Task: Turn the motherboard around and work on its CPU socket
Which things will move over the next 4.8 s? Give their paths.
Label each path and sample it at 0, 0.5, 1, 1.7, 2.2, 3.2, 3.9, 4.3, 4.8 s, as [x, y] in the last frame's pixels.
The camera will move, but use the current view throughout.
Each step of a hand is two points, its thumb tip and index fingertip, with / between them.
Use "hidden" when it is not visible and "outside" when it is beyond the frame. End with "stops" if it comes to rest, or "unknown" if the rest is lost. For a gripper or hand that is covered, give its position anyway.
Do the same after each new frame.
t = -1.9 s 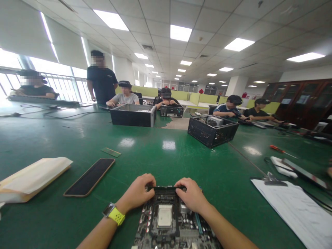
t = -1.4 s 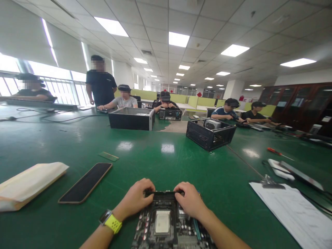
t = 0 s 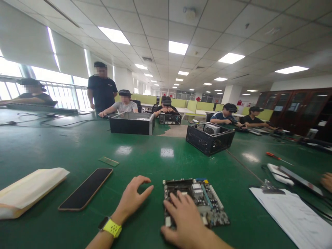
black computer motherboard: [192, 203] [212, 173] [169, 228] [171, 231] [171, 232] [175, 223] [211, 171] [178, 217] [179, 221]
left hand: [153, 187]/[152, 184] [153, 188]/[152, 187] [158, 201]/[160, 184] [147, 199]/[150, 198] [147, 184]/[149, 192] [150, 181]/[144, 192] [153, 185]/[148, 195] [158, 200]/[160, 182] [154, 195]/[157, 192]
right hand: [164, 230]/[164, 201] [199, 182]/[199, 174] [166, 200]/[167, 188] [176, 195]/[172, 196] [175, 195]/[172, 196] [129, 245]/[128, 239] [196, 177]/[196, 179] [171, 200]/[168, 195] [181, 192]/[176, 190]

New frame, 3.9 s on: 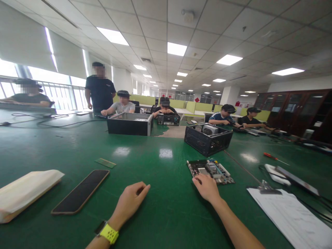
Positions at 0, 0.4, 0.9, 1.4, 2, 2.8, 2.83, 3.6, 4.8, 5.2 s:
black computer motherboard: [209, 172] [174, 219] [176, 223] [175, 223] [175, 222] [175, 224] [175, 225] [175, 225] [177, 221] [211, 174]
left hand: [150, 186]/[145, 197] [155, 202]/[157, 184] [151, 197]/[154, 194] [151, 195]/[153, 197] [152, 192]/[154, 196] [149, 194]/[153, 194] [149, 193]/[153, 194] [149, 194]/[152, 195] [148, 187]/[147, 186] [150, 189]/[150, 188]
right hand: [194, 178]/[194, 180] [168, 202]/[164, 196] [178, 194]/[174, 192] [180, 192]/[176, 193] [179, 192]/[176, 193] [180, 191]/[175, 193] [180, 191]/[175, 193] [181, 190]/[176, 191] outside/[137, 231] [193, 180]/[197, 173]

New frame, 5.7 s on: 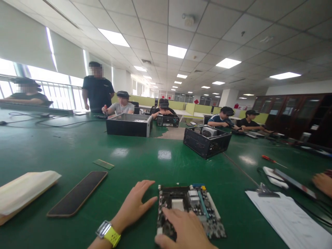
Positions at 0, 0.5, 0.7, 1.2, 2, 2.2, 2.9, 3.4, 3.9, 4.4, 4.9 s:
black computer motherboard: [188, 210] [178, 226] [176, 231] [176, 233] stops
left hand: [155, 198]/[155, 183] [152, 205]/[157, 193] [150, 202]/[153, 201] [149, 203]/[152, 203] [148, 205]/[152, 202] [148, 204]/[151, 203] [148, 205]/[151, 204] [147, 199]/[150, 203] [148, 194]/[150, 203] [149, 201]/[149, 204] [148, 203]/[150, 205]
right hand: [160, 233]/[163, 207] [180, 196]/[176, 194] [179, 198]/[175, 197] [179, 199]/[174, 200] [172, 204]/[170, 192] [179, 199]/[175, 195] [180, 199]/[175, 197] [181, 198]/[176, 199] [180, 198]/[175, 199] stops

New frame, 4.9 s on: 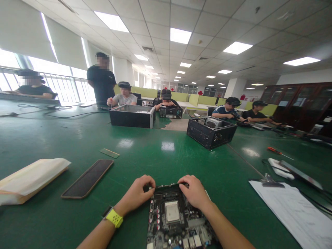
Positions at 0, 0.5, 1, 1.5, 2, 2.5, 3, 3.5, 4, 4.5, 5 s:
black computer motherboard: [180, 216] [180, 216] [180, 217] [180, 216] [183, 209] [209, 168] [188, 197] [182, 204] [179, 216] stops
left hand: [152, 189]/[154, 190] [153, 188]/[154, 190] [153, 189]/[155, 190] [153, 183]/[153, 186] [152, 182]/[152, 185] [153, 182]/[153, 185] [157, 183]/[159, 179] [159, 193]/[161, 175] [154, 188]/[156, 190] [153, 181]/[156, 187] [152, 176]/[155, 185]
right hand: [182, 185]/[178, 185] [182, 185]/[178, 186] [181, 185]/[178, 184] [174, 188]/[175, 184] [155, 230]/[154, 212] [195, 169]/[198, 168] [162, 213]/[163, 204] [184, 181]/[183, 173] [185, 185]/[181, 185] [184, 184]/[181, 184] [181, 185]/[180, 179]

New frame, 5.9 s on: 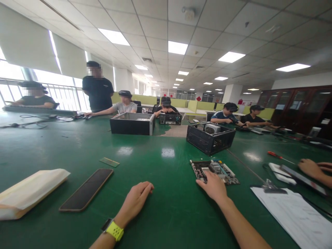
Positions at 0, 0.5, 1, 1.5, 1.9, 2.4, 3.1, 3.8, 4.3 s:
black computer motherboard: [213, 172] [206, 191] [177, 225] [178, 228] [178, 229] [178, 229] [178, 229] [178, 228] [179, 225]
left hand: [152, 184]/[153, 192] [155, 186]/[156, 192] [160, 204]/[164, 188] [155, 196]/[158, 198] [155, 194]/[159, 195] [151, 195]/[157, 195] [153, 195]/[157, 196] [153, 196]/[157, 197] [150, 201]/[155, 198]
right hand: [199, 180]/[203, 172] [182, 196]/[185, 195] [178, 197]/[179, 189] [183, 195]/[181, 196] [184, 195]/[181, 197] [184, 196]/[181, 198] [183, 196]/[181, 199] [182, 196]/[179, 197] [156, 232]/[157, 207]

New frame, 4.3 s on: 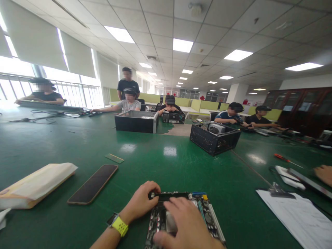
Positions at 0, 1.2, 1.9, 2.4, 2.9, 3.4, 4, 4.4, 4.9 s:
black computer motherboard: [183, 223] [205, 195] [190, 215] [183, 227] [183, 228] [183, 228] [184, 226] [184, 224] [217, 171]
left hand: [155, 198]/[159, 196] [159, 188]/[160, 187] [163, 204]/[168, 181] [157, 199]/[161, 199] [158, 198]/[162, 198] [158, 198]/[164, 195] [155, 188]/[159, 187] stops
right hand: [160, 229]/[161, 205] [182, 200]/[182, 194] [192, 188]/[189, 186] [187, 197]/[184, 197] [187, 196]/[183, 197] [187, 198]/[182, 196] [146, 238]/[152, 215] [153, 231]/[150, 222] [204, 178]/[206, 177]

